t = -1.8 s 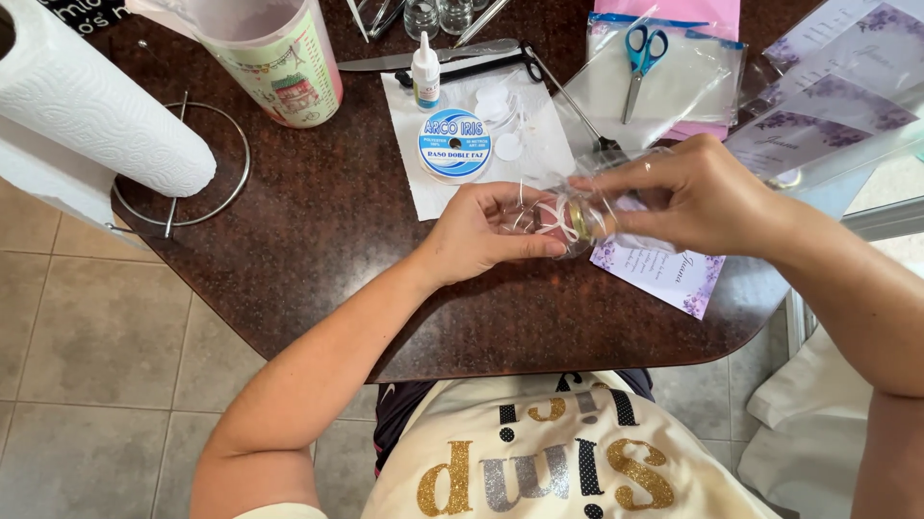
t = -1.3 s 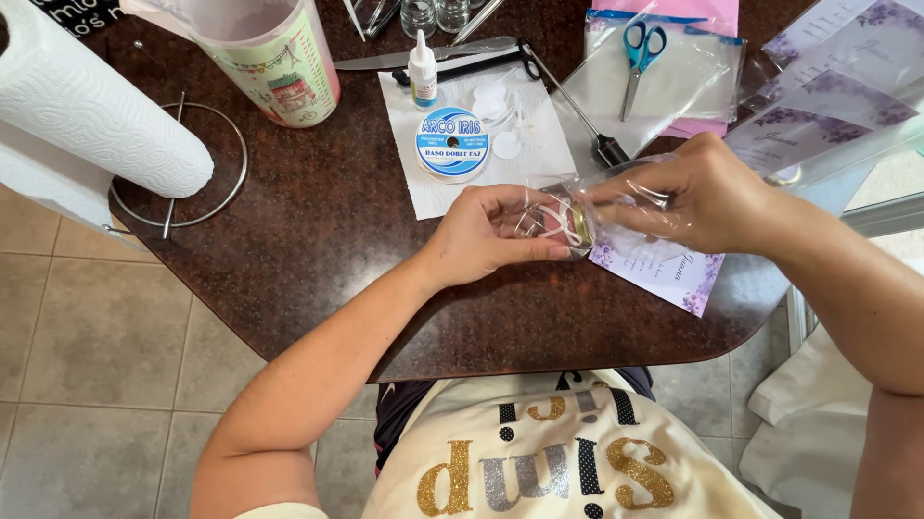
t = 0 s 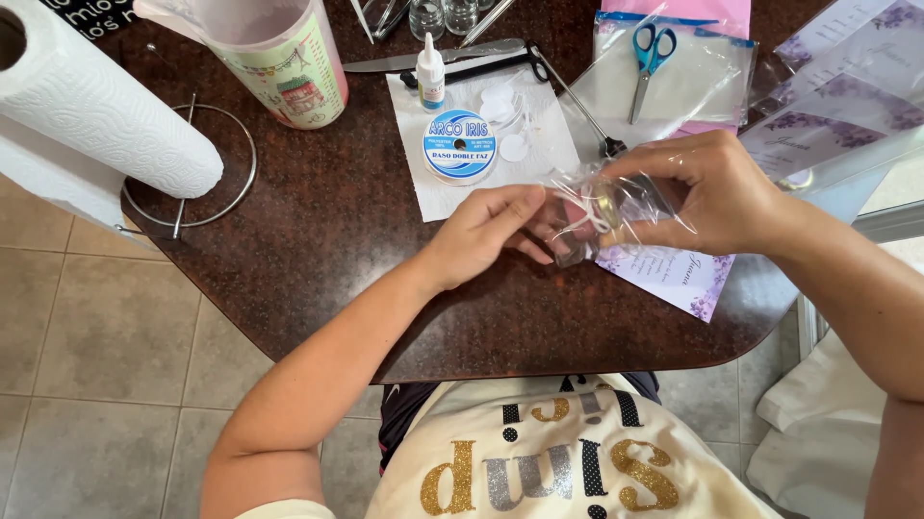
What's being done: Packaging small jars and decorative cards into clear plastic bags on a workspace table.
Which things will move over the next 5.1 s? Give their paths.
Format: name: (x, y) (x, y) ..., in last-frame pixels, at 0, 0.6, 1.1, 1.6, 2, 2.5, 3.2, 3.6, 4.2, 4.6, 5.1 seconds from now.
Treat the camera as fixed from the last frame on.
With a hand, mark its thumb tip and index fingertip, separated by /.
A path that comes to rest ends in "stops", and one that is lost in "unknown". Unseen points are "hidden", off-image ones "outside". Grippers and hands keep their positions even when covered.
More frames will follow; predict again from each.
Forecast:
small glass jar with gold lid and ribbon: (589, 215) (576, 237) (556, 266) stops
clear plastic bag: (614, 209) (595, 218) (564, 268) (577, 257) (571, 246) (563, 254) (563, 254) (563, 254) (563, 254) (569, 261) (545, 261)
purple floral card: (668, 271) (668, 271) (668, 271) (668, 271) (668, 271) (683, 256) (693, 253) (791, 176) (887, 140) (896, 168) (797, 206)
left hand: (537, 194)/(569, 210) (562, 269)/(569, 196) (546, 286)/(563, 214) (536, 294)/(564, 231) (540, 300)/(565, 202) (543, 278)/(565, 192) (540, 277)/(559, 191) (547, 205)/(571, 180) (585, 217)/(634, 201) (573, 242)/(574, 257) (559, 298)/(546, 267)
right hand: (610, 253)/(596, 180) (603, 253)/(580, 208) (584, 265)/(566, 249) (638, 268)/(656, 259) (793, 218)/(806, 194) (689, 301)/(738, 256) (733, 266)/(746, 253) (786, 266)/(783, 288) (922, 210)/outside outside (852, 225)/(913, 204)

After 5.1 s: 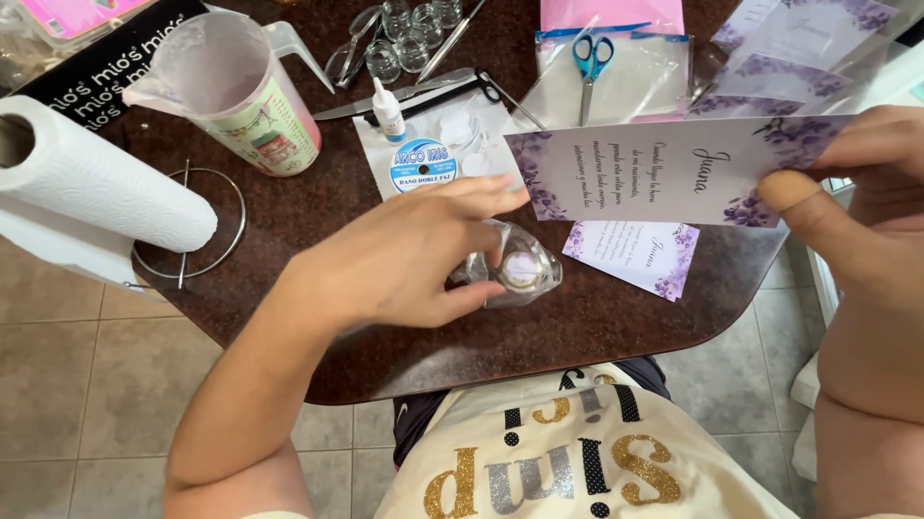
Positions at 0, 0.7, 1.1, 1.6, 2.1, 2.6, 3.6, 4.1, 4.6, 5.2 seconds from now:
clear plastic bag: (510, 261) (529, 252) (524, 245) (519, 249) (517, 237) (511, 234) (497, 219) (503, 215) (516, 239) (520, 242)
purple floral card: (667, 170) (694, 172) (703, 168) (646, 192) (592, 210) (508, 219) (482, 205) (492, 201) (508, 224) (525, 227)
left hand: (502, 288)/(492, 262) (538, 199)/(499, 201) (523, 219)/(528, 213) (493, 223)/(521, 219) (461, 196)/(506, 205) (472, 181)/(520, 193) (452, 205)/(490, 191) (435, 193)/(437, 202) (477, 237)/(493, 204) (526, 209)/(528, 203)
right hand: (770, 184)/(818, 156) (791, 191)/(843, 167) (800, 192)/(848, 169) (749, 198)/(780, 185) (731, 202)/(682, 174) (556, 206)/(558, 204) (531, 259)/(512, 187) (570, 176)/(526, 185) (581, 201)/(542, 210) (544, 273)/(534, 247)

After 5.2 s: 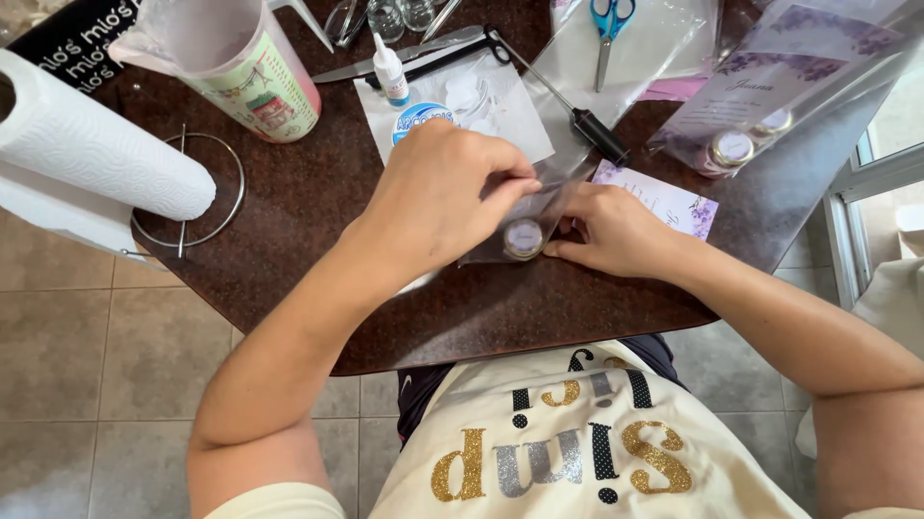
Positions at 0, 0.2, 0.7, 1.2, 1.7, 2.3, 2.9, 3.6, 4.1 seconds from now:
small glass jar with gold lid and ribbon: (523, 239) (503, 227) (506, 224) (489, 233) (478, 221) stops
clear plastic bag: (525, 219) (524, 205) (517, 195) (521, 200) (480, 183) (463, 188) (468, 202) (466, 207) (490, 215)
purple floral card: (528, 205) (530, 193) (517, 185) (523, 191) (475, 180) (460, 180) (469, 188) (466, 195) (488, 202)
left hand: (530, 185)/(532, 179) (521, 180)/(525, 183) (519, 159)/(520, 163) (513, 184)/(513, 187) (488, 222)/(468, 139) (411, 185)/(400, 171) (443, 193)/(454, 163) (437, 205)/(440, 189) (437, 210)/(449, 196)
right hand: (549, 252)/(539, 225) (536, 241)/(530, 222) (528, 221)/(535, 224) (582, 169)/(585, 154) (527, 190)/(524, 149) (523, 168)/(507, 130) (506, 192)/(492, 172) (515, 188)/(514, 174) (558, 190)/(549, 180)

